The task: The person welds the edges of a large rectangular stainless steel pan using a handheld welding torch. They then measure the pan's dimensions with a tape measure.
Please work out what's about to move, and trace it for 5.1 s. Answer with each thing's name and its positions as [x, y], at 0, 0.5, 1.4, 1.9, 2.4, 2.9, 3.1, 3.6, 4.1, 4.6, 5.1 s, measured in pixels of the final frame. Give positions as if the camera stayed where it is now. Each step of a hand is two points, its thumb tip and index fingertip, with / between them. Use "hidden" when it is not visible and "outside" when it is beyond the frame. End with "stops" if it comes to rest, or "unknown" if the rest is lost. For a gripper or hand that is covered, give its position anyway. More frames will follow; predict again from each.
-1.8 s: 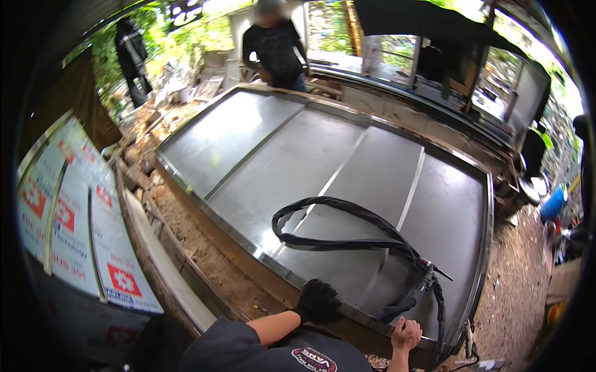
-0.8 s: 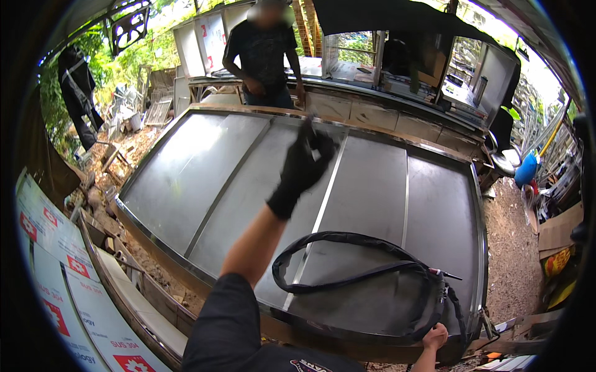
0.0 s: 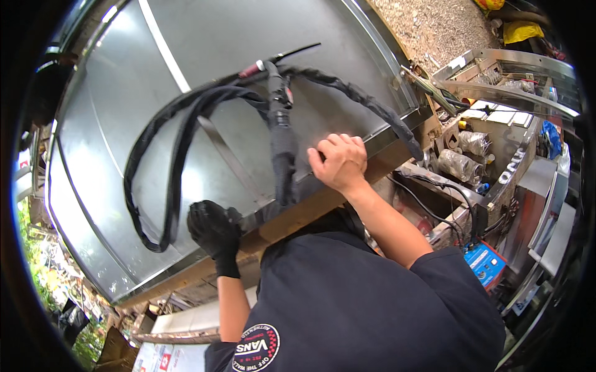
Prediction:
black work glove with red cuff: hidden hidden hidden hidden hidden [105, 315] [105, 315] [120, 286] [160, 364] [162, 364] [164, 367]
left hand: [222, 214]/[202, 203] [213, 222]/[197, 217] [234, 196]/[210, 190] [174, 238]/[168, 239] [164, 244]/[171, 249] [166, 246]/[172, 252] [165, 246]/[170, 251] [162, 246]/[168, 250] [201, 284]/[209, 277] [194, 270]/[196, 262] [248, 287]/[248, 281]
right hand: [313, 149]/[323, 154] [313, 165]/[326, 170] [337, 132]/[340, 133] [336, 118]/[345, 119] [330, 117]/[342, 115] [168, 120]/[171, 103] [137, 192]/[132, 181] [154, 184]/[156, 178] [200, 273]/[190, 269] [217, 261]/[204, 260] [218, 236]/[210, 240]

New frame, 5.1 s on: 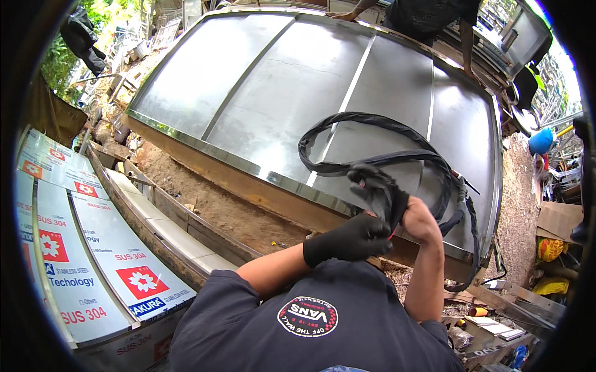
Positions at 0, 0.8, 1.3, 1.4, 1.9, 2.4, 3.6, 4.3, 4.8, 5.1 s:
welding torch with pink nozzle and black sleeved cable: [462, 192] [462, 192] [462, 192] [462, 192] [462, 192] [462, 192] [462, 192] [462, 192] [454, 194] [467, 203]
black work glove with red cuff: [379, 192] [453, 165] [465, 176] [456, 177] hidden hidden hidden hidden hidden hidden
left hand: [385, 248]/[379, 247] [427, 203]/[426, 198] [429, 203]/[425, 204] [428, 207]/[424, 208] [432, 167]/[434, 156] [455, 204]/[472, 175] [419, 171]/[418, 165] [421, 228]/[430, 207] [421, 227]/[419, 216] [436, 217]/[432, 211]
right hand: [392, 208]/[383, 204] [438, 126]/[412, 115] [458, 141]/[440, 125] [452, 139]/[434, 127] [487, 155]/[485, 126] [510, 145]/[509, 123] [390, 146]/[400, 119] [430, 176]/[441, 167] [446, 197]/[453, 185] [459, 216]/[461, 205]

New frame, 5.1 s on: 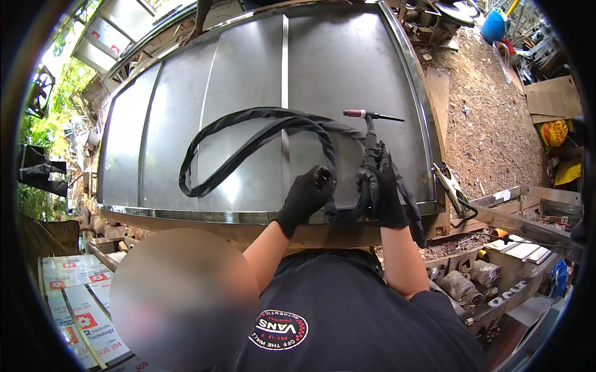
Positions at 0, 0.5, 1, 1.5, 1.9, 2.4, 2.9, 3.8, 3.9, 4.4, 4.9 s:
welding torch with pink nozzle and black sleeved cable: [371, 146] [388, 141] [461, 197] [497, 230] [479, 228] [517, 207] [460, 213] stops
left hand: [333, 181]/[329, 175] [351, 114]/[356, 113] [394, 160]/[400, 156] [421, 165]/[429, 151] [406, 186]/[426, 167] [382, 209]/[382, 205] [397, 207]/[416, 186] [394, 206]/[421, 185] [394, 207]/[421, 186] [393, 204]/[405, 197] [395, 205]/[421, 186]
right hand: [366, 166]/[371, 150] [371, 186]/[402, 152] [431, 221]/[463, 207] [468, 237]/[500, 230] [454, 241]/[490, 222] [485, 231]/[515, 204] [457, 231]/[466, 194] stops

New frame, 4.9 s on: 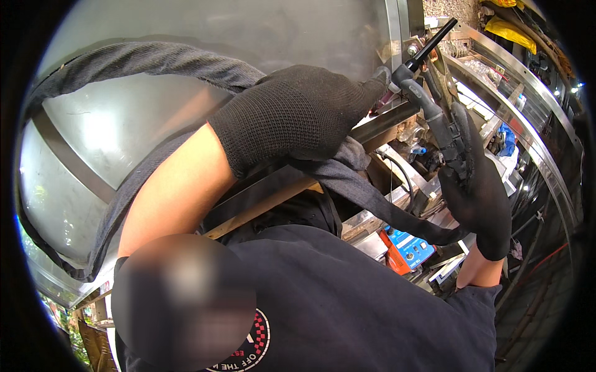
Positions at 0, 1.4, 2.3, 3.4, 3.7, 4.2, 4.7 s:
welding torch with pink nozzle and black sleeved cable: [435, 115] [410, 133] [450, 249] [433, 230] [433, 232] [433, 255] [429, 251]
left hand: [329, 125]/[376, 77] [323, 88]/[309, 67] [405, 273]/[419, 245] [396, 219]/[425, 207] [405, 206]/[424, 209] [425, 206]/[427, 200] [401, 275]/[415, 239]
right hand: [447, 172]/[460, 110] [416, 175]/[443, 125] [486, 256]/[482, 240] [477, 213]/[504, 203] [477, 215]/[505, 205] [482, 218]/[509, 211] [478, 240]/[474, 229]

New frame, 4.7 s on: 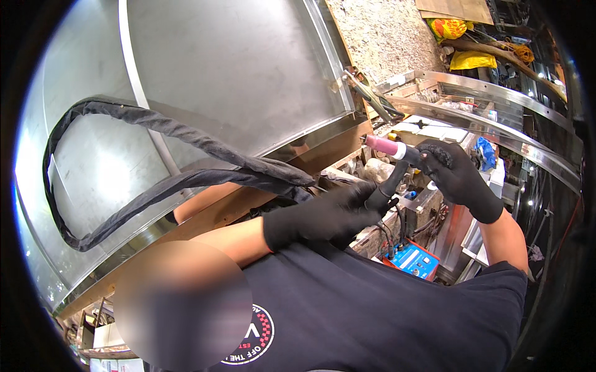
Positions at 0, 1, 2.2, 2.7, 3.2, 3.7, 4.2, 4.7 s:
welding torch with pink nozzle and black sleeved cable: [391, 184] [427, 174] [377, 136] stops
left hand: [375, 209]/[381, 187] [300, 106]/[325, 89] [312, 96]/[321, 74] [312, 98]/[321, 74] [308, 98]/[317, 71] stops
right hand: [421, 154]/[418, 155] [416, 198]/[410, 182] [388, 172]/[387, 124] [387, 173]/[384, 125] [386, 179]/[386, 130] [389, 173]/[381, 126] [387, 174]/[380, 128] [386, 175]/[383, 123]

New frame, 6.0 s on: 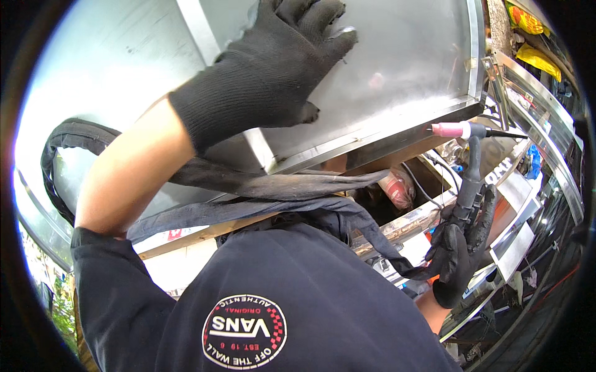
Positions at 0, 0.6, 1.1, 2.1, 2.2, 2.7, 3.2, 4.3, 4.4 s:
welding torch with pink nozzle and black sleeved cable: [472, 177] [422, 160] [421, 150] [414, 155] [414, 155] [414, 155] [416, 151] [506, 151] [499, 150]
left hand: [310, 88]/[351, 31] [333, 91]/[371, 30] [343, 99]/[363, 44] unknown
right hand: [451, 225]/[487, 188] [427, 211]/[443, 155] [428, 201]/[447, 149] [417, 200]/[434, 152] [419, 200]/[435, 152] [418, 200]/[435, 151] [423, 199]/[442, 147] [495, 193]/[521, 155] [491, 193]/[515, 152]

